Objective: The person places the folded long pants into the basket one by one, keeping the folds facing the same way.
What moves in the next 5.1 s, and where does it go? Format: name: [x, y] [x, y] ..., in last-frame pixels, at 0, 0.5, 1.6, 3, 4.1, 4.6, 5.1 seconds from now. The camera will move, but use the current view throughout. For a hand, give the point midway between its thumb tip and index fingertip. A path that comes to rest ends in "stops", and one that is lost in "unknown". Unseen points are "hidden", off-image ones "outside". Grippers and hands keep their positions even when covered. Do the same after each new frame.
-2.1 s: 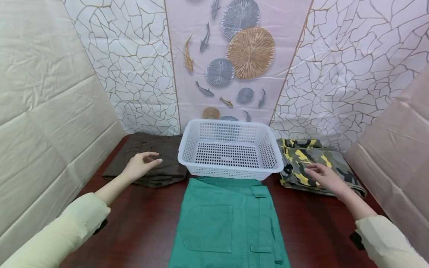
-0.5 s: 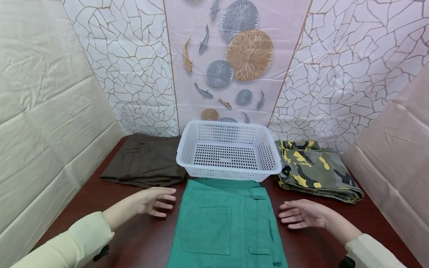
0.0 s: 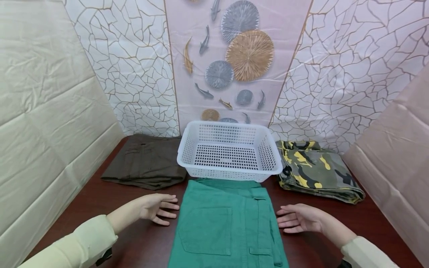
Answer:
folded green pants: [228, 225] [228, 225] [228, 225] [230, 207] [233, 181] [234, 159] [235, 139]
left hand: [183, 198] [187, 204] [200, 209] [194, 188] [194, 158] [196, 140] [201, 120]
right hand: [281, 210] [277, 214] [264, 213] [271, 189] [285, 156] [283, 137] [280, 119]

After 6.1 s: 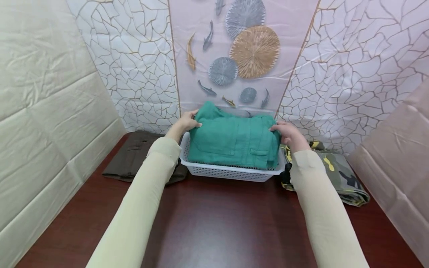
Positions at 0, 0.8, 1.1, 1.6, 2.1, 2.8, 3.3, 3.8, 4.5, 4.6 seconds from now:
folded green pants: [235, 140] [231, 148] stops
left hand: [206, 117] [204, 132] [205, 132] [208, 135] [205, 150] [210, 149] [209, 151] [213, 153] [226, 163] [226, 163]
right hand: [276, 126] [269, 139] [267, 139] [262, 142] [261, 156] [257, 154] [261, 145] [251, 155] [242, 163] [242, 163]

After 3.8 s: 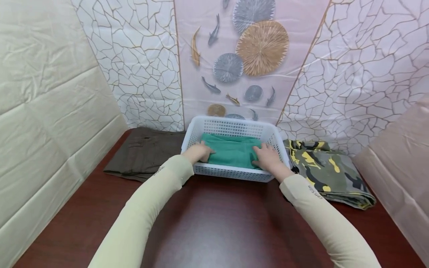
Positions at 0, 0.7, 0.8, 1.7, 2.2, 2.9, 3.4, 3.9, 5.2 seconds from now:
left hand: [216, 152] [229, 162] [229, 162] unknown
right hand: [255, 155] [246, 162] [245, 162] [245, 162] [247, 161] [258, 155] [264, 156] [275, 154] [282, 152]

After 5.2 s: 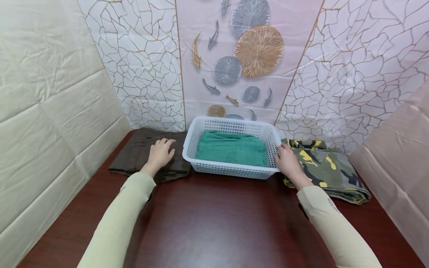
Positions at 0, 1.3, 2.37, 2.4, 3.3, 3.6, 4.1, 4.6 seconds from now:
folded dark brown pants: [151, 155] [152, 154] [151, 161] [151, 160] [151, 165] [150, 170] [150, 177] [151, 184]
left hand: [180, 144] [178, 155] [176, 158] [176, 157] [176, 160] [175, 165] [175, 173] [175, 180]

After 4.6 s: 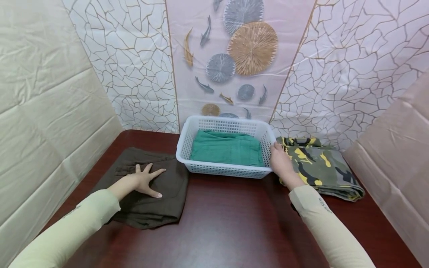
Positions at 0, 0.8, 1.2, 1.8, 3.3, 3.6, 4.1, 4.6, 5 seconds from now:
folded dark brown pants: [143, 187] [139, 202] [146, 208] [165, 213] [197, 218] [196, 218] [204, 218] [216, 219] [226, 219]
left hand: [168, 182] [166, 197] [172, 204] [191, 209] [190, 213] [186, 211] [192, 214] [205, 215] [214, 216]

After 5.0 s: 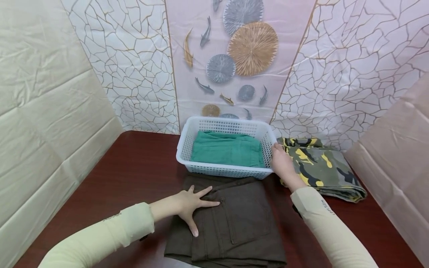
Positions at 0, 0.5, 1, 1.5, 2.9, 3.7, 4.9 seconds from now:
left hand: [214, 217] [208, 213] [195, 193] [178, 185] [177, 198] [185, 200] [200, 207]
right hand: [277, 150] [277, 151] [276, 165] [284, 173] [286, 207] [276, 210] [265, 211]

